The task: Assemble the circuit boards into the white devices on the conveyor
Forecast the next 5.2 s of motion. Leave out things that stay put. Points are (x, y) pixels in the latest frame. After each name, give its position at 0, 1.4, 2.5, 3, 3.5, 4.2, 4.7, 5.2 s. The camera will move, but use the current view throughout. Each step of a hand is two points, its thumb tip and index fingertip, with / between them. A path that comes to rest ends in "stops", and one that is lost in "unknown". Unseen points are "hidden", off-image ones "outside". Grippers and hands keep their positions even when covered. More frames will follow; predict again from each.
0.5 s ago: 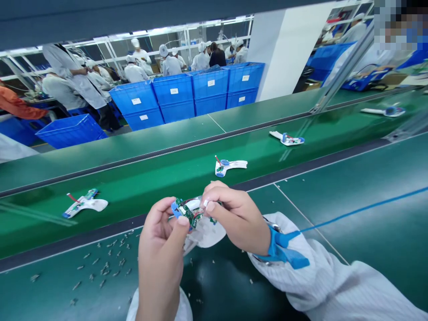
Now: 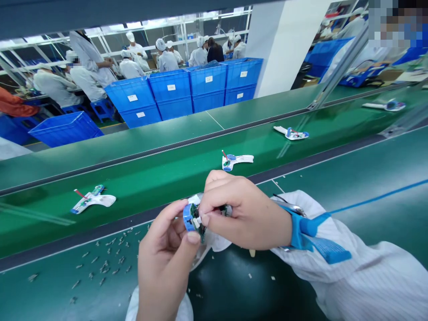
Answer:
white device with circuit board: (208, 232) (194, 233) (217, 166) (258, 144) stops
white device with circuit board: (236, 160) (236, 160) (236, 160) (288, 139) (271, 167) (237, 229) (223, 240) hidden
left hand: (198, 220)/(187, 201) (191, 217)/(180, 195) (207, 216)/(189, 192) unknown
right hand: (207, 209)/(216, 231) (194, 212)/(187, 222) (219, 152)/(217, 152) (266, 151)/(270, 149) (260, 178)/(264, 174) (257, 229)/(265, 241) (214, 209)/(200, 205) (204, 218)/(205, 221)

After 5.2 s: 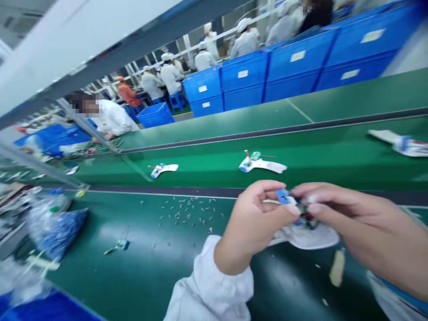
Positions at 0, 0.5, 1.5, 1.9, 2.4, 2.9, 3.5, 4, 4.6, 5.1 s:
white device with circuit board: (304, 226) (298, 217) hidden hidden (376, 206) (382, 216) (312, 198) (388, 124) stops
white device with circuit board: (261, 164) (261, 164) (261, 164) (261, 164) (261, 164) (261, 164) (261, 164) (373, 148) (340, 184) (386, 279)
left hand: (315, 210)/(284, 187) (299, 196)/(289, 180) (298, 202)/(295, 179) (301, 214)/(292, 180) (277, 211)/(270, 185) (282, 221)/(276, 196) (294, 204)/(258, 174) unknown

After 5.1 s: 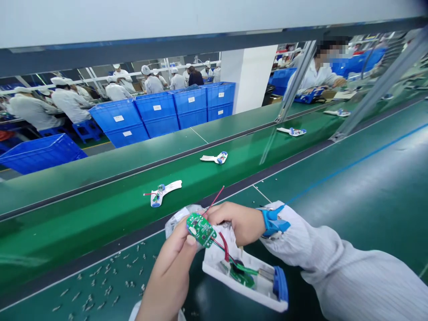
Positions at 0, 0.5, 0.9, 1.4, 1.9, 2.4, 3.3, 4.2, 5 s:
white device with circuit board: (231, 263) (222, 252) (204, 238) (199, 243) (187, 240) (196, 247) (215, 248) (212, 256) (203, 251)
left hand: (196, 225)/(204, 208) (197, 239)/(190, 214) (205, 240)/(190, 219) (191, 222)/(183, 215) (176, 215)/(177, 217) (183, 220)/(177, 214) (198, 241)/(190, 217) (206, 240)/(195, 215) (191, 240)/(177, 220)
right hand: (215, 254)/(215, 242) (230, 314)/(202, 288) (204, 233)/(203, 237) (203, 208)/(193, 208) (192, 238)/(185, 241) (202, 224)/(199, 241) (202, 232)/(215, 251) (210, 233)/(232, 250) (198, 237)/(200, 258)

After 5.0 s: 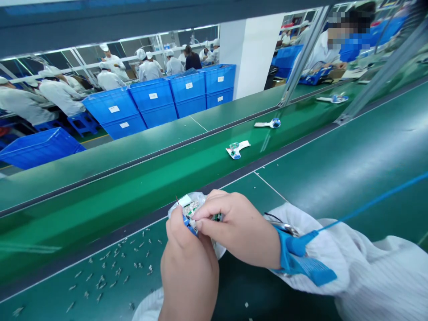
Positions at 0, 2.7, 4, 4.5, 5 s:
white device with circuit board: (206, 234) (264, 132) stops
white device with circuit board: (237, 149) (244, 167) (222, 223) (203, 207) (195, 204)
left hand: (194, 224)/(179, 206) (204, 211)/(207, 203) (212, 230)/(201, 218) (208, 224)/(194, 212) (201, 221)/(187, 210)
right hand: (200, 221)/(203, 240) (266, 175)/(272, 176) (232, 201)/(228, 196) (205, 218)/(207, 219) (196, 216)/(205, 226)

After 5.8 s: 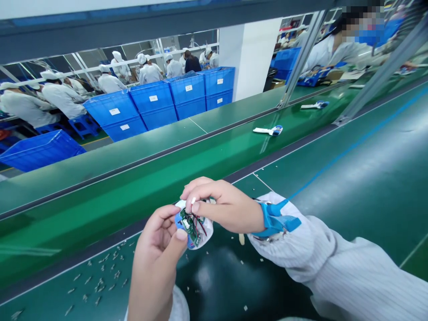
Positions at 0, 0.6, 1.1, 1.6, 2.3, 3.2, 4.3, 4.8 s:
white device with circuit board: (195, 226) (196, 228) (197, 236) (203, 244) (199, 236) (199, 229) (296, 171) (296, 171)
left hand: (186, 220)/(179, 208) (175, 217)/(175, 205) (186, 228)/(177, 207) (197, 236)/(191, 212) (198, 232)/(181, 209) (196, 229)/(185, 206) unknown
right hand: (188, 205)/(187, 216) (195, 204)/(197, 221) (193, 218)/(215, 236) (202, 222)/(228, 233) (200, 223)/(207, 246) (204, 225)/(198, 238) (257, 169)/(255, 165) (254, 182)/(251, 176)

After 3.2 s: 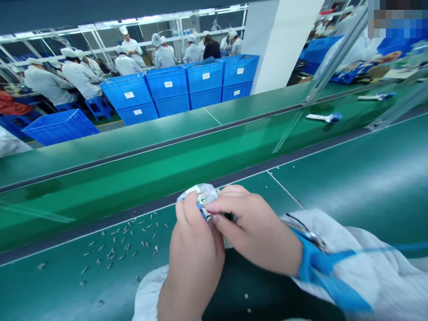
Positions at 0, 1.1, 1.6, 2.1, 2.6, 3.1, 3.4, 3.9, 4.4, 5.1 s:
white device with circuit board: (213, 217) (335, 169) stops
beige stick tool: (251, 225) (251, 225) (251, 225) (251, 225) (249, 226) (254, 178) stops
right hand: (217, 214)/(210, 225) (271, 167)/(269, 162) (267, 180)/(263, 174) (261, 213)/(249, 206) (242, 226)/(240, 220) (245, 204)/(238, 195) (245, 242)/(232, 225) (256, 252)/(245, 243) (256, 249)/(249, 245) (257, 248)/(250, 245)

